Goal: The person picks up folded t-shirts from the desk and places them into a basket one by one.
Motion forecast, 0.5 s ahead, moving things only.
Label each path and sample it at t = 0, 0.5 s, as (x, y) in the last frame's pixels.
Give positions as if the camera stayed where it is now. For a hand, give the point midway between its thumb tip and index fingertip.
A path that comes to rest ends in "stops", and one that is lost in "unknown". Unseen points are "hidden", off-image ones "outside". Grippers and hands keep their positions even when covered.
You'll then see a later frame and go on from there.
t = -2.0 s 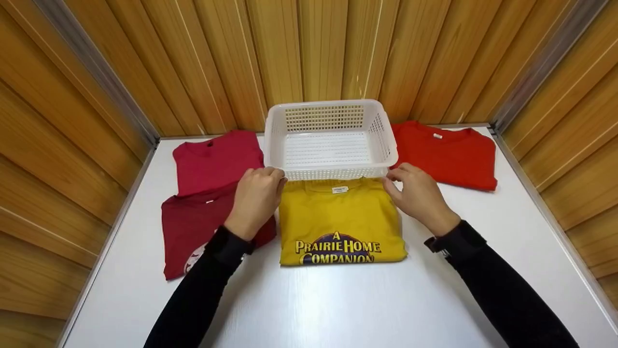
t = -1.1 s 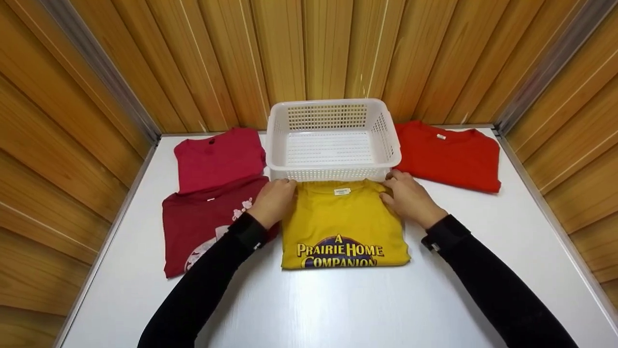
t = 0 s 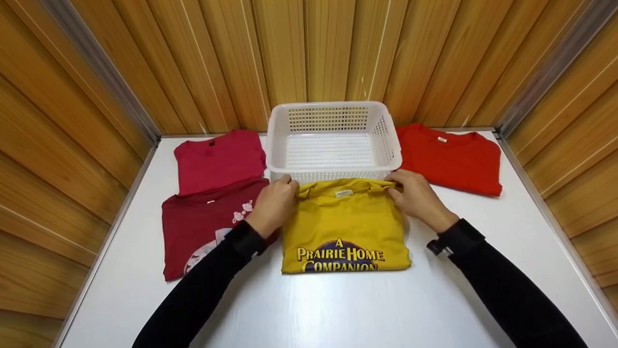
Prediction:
yellow printed t-shirt: (345, 225) (340, 190)
left hand: (300, 195) (294, 165)
right hand: (390, 190) (406, 162)

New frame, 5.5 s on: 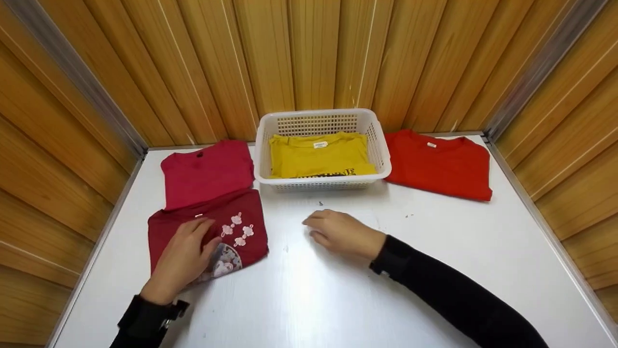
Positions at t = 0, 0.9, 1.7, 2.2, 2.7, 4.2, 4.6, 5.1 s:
maroon printed t-shirt: (210, 235) (226, 237) (303, 231) (312, 231) (328, 232) (333, 236) (333, 235) (331, 206)
left hand: (223, 233) (218, 246) (291, 236) (290, 221) (302, 223) (289, 207) (288, 203) (283, 182)
right hand: (312, 232) (270, 244) (344, 242) (340, 219) (356, 220) (373, 202) (370, 198) (381, 177)

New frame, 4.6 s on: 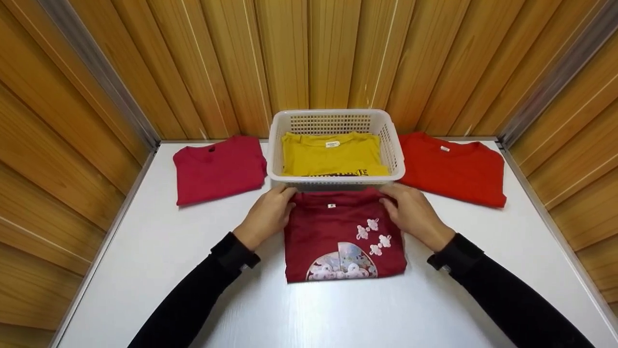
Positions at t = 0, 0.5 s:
maroon printed t-shirt: (344, 236) (344, 207)
left hand: (300, 202) (297, 181)
right hand: (383, 199) (396, 179)

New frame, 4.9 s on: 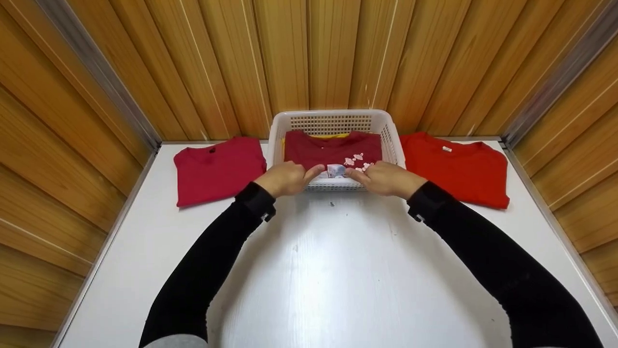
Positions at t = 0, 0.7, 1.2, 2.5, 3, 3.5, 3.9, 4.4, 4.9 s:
bright red t-shirt: (455, 171) (455, 171) (455, 171) (453, 202) (451, 204) (444, 224) (414, 233) (351, 232) (349, 232)
left hand: (318, 181) (328, 205) (331, 225) (407, 227) (431, 223) (412, 248) (374, 255) (318, 255) (317, 216)
right hand: (359, 181) (367, 208) (449, 170) (470, 208) (476, 202) (466, 224) (437, 233) (378, 232) (381, 212)

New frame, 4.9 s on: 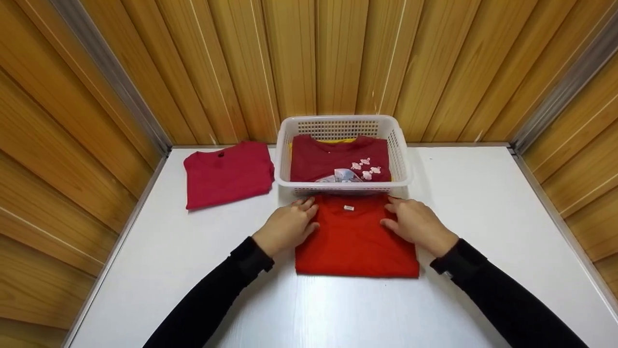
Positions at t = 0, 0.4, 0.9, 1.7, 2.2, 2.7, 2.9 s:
bright red t-shirt: (354, 235) (351, 236) (350, 239) (350, 240) (350, 240) (351, 226) (350, 212)
left hand: (323, 220) (317, 220) (316, 209) (321, 209) (318, 210) (317, 196) (315, 186)
right hand: (387, 217) (383, 220) (392, 205) (388, 209) (389, 206) (401, 192) (406, 180)

